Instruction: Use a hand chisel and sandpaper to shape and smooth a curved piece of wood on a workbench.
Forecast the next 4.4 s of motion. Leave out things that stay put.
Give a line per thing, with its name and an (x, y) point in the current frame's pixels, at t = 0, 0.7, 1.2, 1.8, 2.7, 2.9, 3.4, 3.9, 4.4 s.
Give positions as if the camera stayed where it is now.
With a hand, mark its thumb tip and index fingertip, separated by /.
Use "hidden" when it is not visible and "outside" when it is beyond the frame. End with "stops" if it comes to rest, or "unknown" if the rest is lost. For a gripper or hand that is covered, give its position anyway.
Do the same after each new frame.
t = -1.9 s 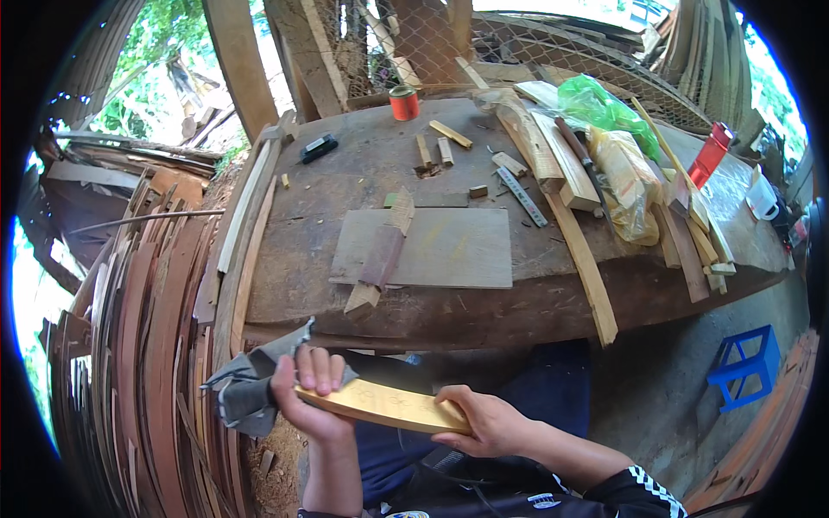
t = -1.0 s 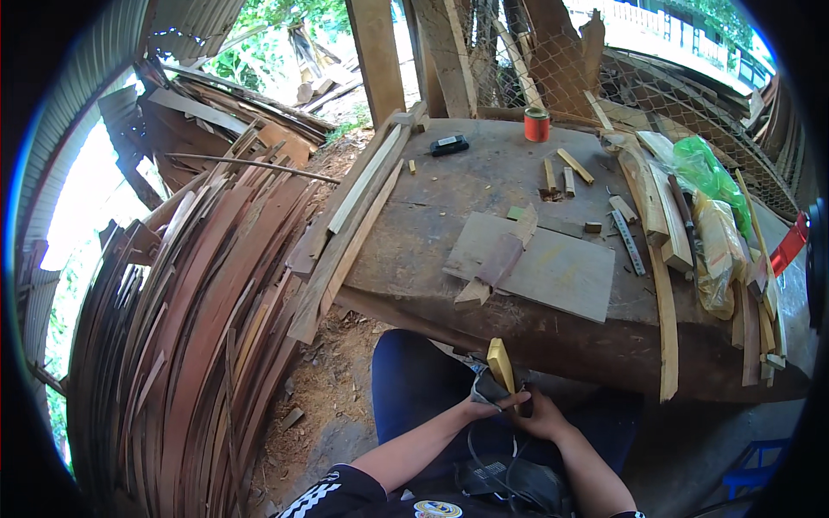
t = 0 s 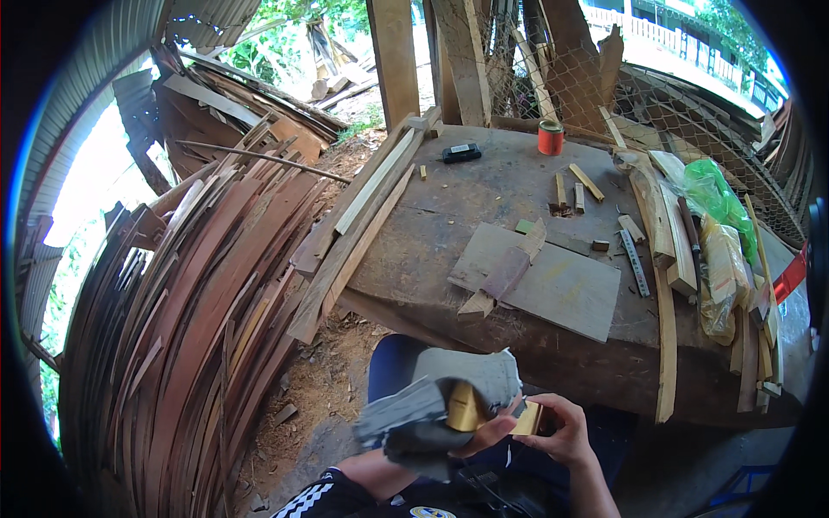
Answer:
short yellow wooden piece: (490, 412) (465, 397) (583, 422) (597, 414) (566, 429) (583, 417) (590, 411) (581, 411) (472, 375)
grey sandpaper sheet: (434, 404) (457, 416) (524, 423) (511, 412) (518, 422) (525, 416) (533, 413) (530, 413) (453, 391)
left hand: (524, 424)/(497, 415) (523, 423)/(520, 401) (515, 441)/(528, 409) (504, 436)/(518, 398) (534, 441)/(539, 418) (534, 432)/(541, 406) (545, 422)/(547, 403) (542, 426)/(543, 415) (512, 410)/(521, 389)
right hand: (516, 442)/(529, 402) (498, 443)/(519, 389) (538, 453)/(557, 409) (610, 444)/(628, 391) (530, 450)/(560, 407) (556, 442)/(593, 398) (565, 428)/(600, 393) (539, 431)/(581, 399) (508, 443)/(520, 414)

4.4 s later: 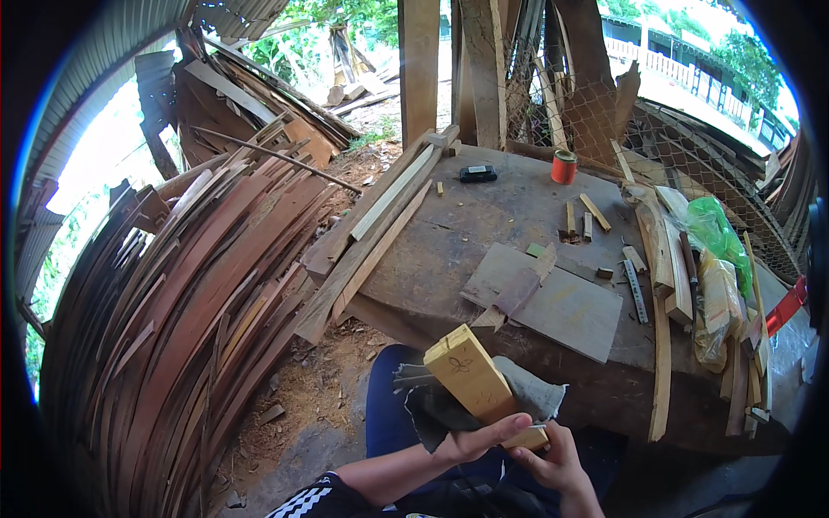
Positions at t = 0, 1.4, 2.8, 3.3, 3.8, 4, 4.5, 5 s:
short yellow wooden piece: (483, 386) (508, 386) (500, 364) (500, 374) (497, 368) (506, 387) (501, 379) (506, 375)
grey sandpaper sheet: (466, 399) (416, 336) (475, 378) (462, 375) (465, 377) (433, 344) (440, 353) (436, 351)
left hand: (524, 419)/(531, 401) (388, 345)/(451, 306) (446, 357)/(502, 340) (457, 374)/(507, 365) (450, 375)/(496, 358) (417, 352)/(470, 330) (441, 363)/(488, 349) (434, 361)/(483, 341)
right hand: (512, 454)/(524, 427) (543, 436)/(557, 419) (528, 428)/(538, 409) (540, 424)/(540, 405) (533, 423)/(539, 396) (535, 432)/(540, 407) (533, 434)/(532, 410) (531, 432)/(527, 411)

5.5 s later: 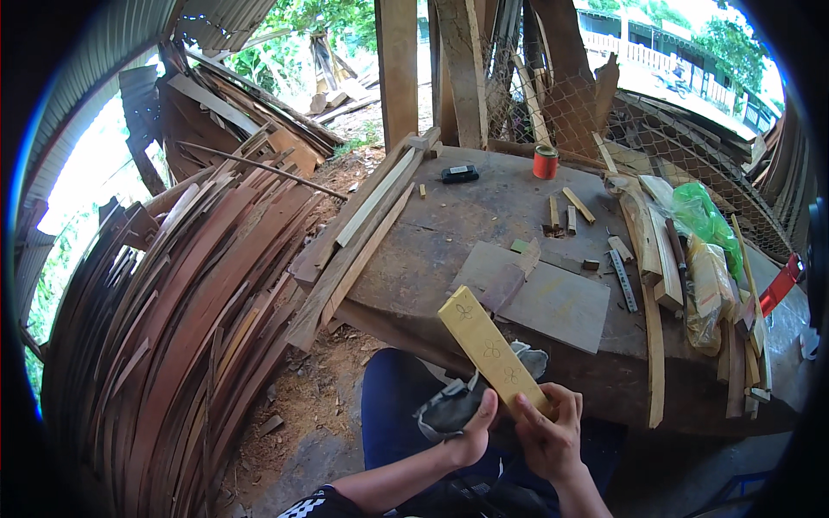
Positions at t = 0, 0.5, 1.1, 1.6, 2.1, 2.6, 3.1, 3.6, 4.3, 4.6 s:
short yellow wooden piece: (492, 352) (488, 392) (594, 341) (742, 343) (739, 284) stops
grey sandpaper sheet: (464, 399) (436, 344) (489, 407) (468, 408) (467, 405) (473, 398) (490, 416) (515, 415) stops
left hand: (485, 389)/(517, 380) (411, 355)/(453, 332) (494, 410)/(507, 401) (478, 420)/(475, 411) (476, 418)/(473, 410) (486, 418)/(488, 404) (498, 438)/(502, 429) (351, 276)/(350, 273) (322, 270)/(307, 273) (318, 270)/(293, 259)
right hand: (521, 424)/(520, 398) (509, 445)/(521, 406) (591, 394)/(605, 372) (740, 374)/(733, 366) (728, 351)/(739, 344) (672, 380)/(670, 365) (513, 436)/(512, 418) (519, 428)/(525, 427) stops

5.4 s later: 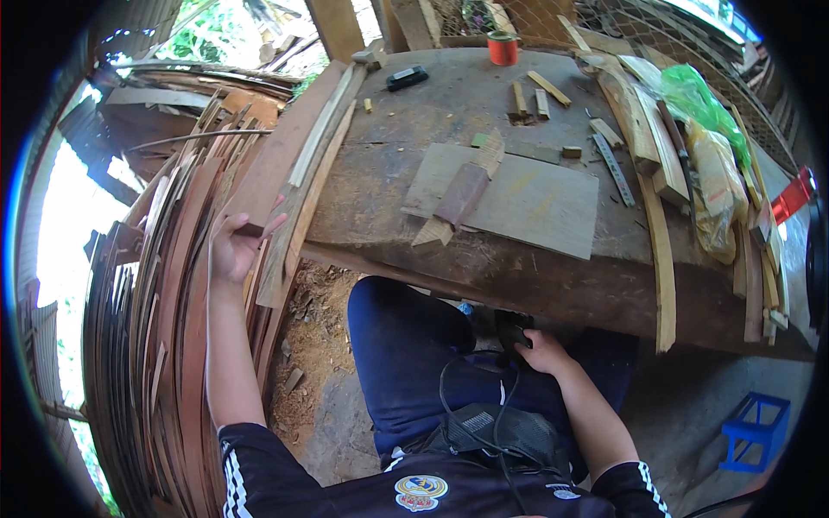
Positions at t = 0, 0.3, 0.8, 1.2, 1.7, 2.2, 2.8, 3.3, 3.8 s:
grey sandpaper sheet: (514, 330) (512, 327) (519, 331) (502, 347) (529, 327) (528, 291) (522, 297) (535, 284) (522, 280)
long reddish-brown plank: (285, 142) (281, 157) (251, 178) (348, 142) (497, 279) (494, 221) (489, 218) (486, 210) (489, 200)
stick wrapped in purple sandpaper: (462, 193) (462, 193) (462, 193) (462, 193) (462, 193) (462, 193) (462, 193) (421, 230) (346, 241)
left hand: (242, 215)/(256, 186) (224, 241)/(233, 217) (195, 331)/(196, 298) (195, 364)/(203, 318) (220, 327)/(255, 287) (324, 242)/(347, 213) (394, 237)/(394, 218) (415, 245)/(408, 231) (328, 295)/(327, 295)
right hand: (516, 346)/(520, 341) (515, 346)/(519, 341) (518, 336)/(523, 329) (516, 334)/(504, 263) (576, 280)/(554, 264) (548, 238)/(539, 239) (547, 237)/(528, 249) (573, 226)/(541, 239) (550, 218)/(524, 235)

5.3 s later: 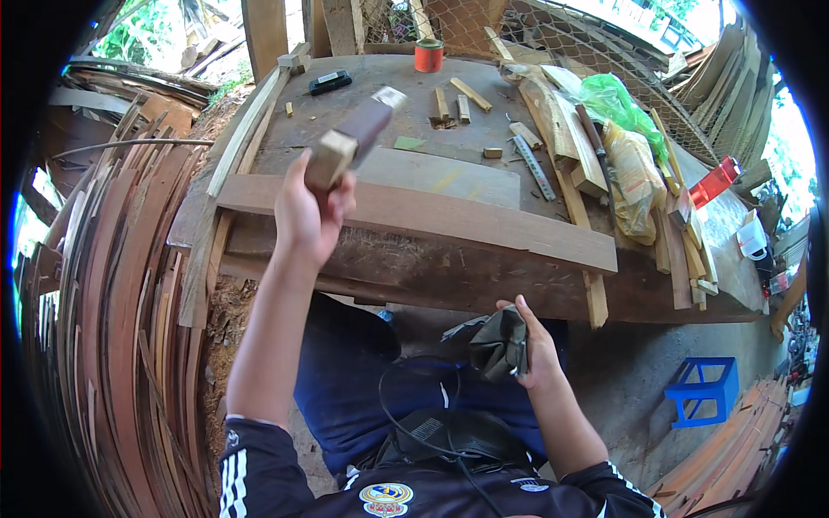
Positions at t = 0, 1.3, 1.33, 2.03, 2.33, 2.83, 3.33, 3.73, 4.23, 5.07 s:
grey sandpaper sheet: (494, 342) (498, 116) stops
stick wrapped in purple sandpaper: (360, 132) (306, 138) stops
wooden-handled chisel: (600, 150) (596, 158) (600, 159) (689, 280) (621, 317) (496, 309) (514, 302) (513, 298) (515, 302) (664, 256)
left hand: (306, 152)/(340, 158) (461, 180)/(446, 161) (463, 173)/(446, 155) (444, 152)/(432, 157) (444, 151)/(433, 156) (447, 157)/(436, 161) (451, 156)/(438, 158) (446, 150)/(435, 157) (445, 152)/(434, 162) (433, 144)/(422, 151)
right hand: (520, 299)/(497, 305) (601, 169)/(605, 168) (599, 172)/(604, 174) (691, 291)/(691, 258) (632, 326)/(614, 300) (498, 323)/(499, 323) (515, 309)/(506, 315) (509, 304)/(519, 317) (514, 308)/(507, 314) (682, 231)/(668, 253)

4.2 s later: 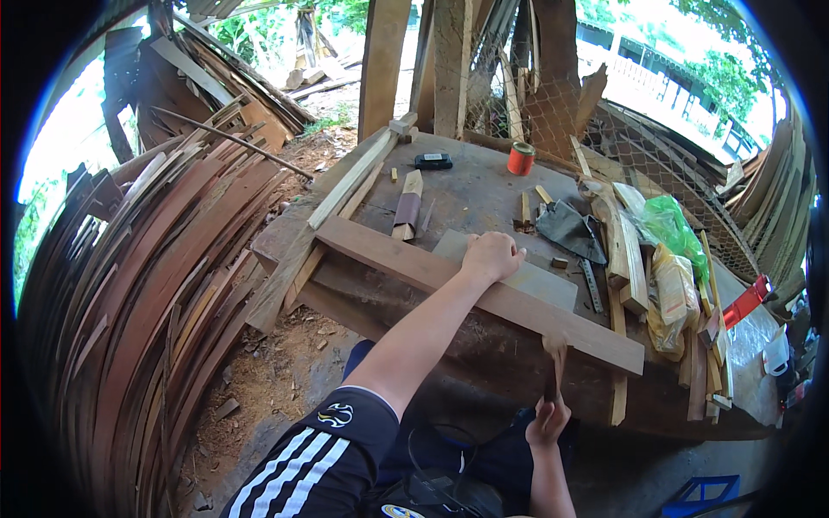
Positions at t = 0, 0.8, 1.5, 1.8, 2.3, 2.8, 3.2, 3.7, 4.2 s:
wooden-handled chisel: (551, 392) (685, 373) (685, 367) (692, 377) (691, 378) (672, 369) (692, 385) (700, 376) (703, 376)
left hand: (521, 254)/(510, 260) (512, 245)/(502, 248) (509, 243)/(494, 248) (514, 243)/(502, 246) (512, 243)/(498, 248) (510, 242)/(498, 245) (514, 243)/(502, 247) stops
right hand: (548, 398)/(538, 405) (704, 349)/(688, 368) (699, 343)/(682, 358) (708, 355)/(692, 370) (706, 357)/(691, 370) (687, 348)/(672, 361) (706, 369)/(693, 381) (714, 362)/(699, 368) (717, 362)/(702, 369)

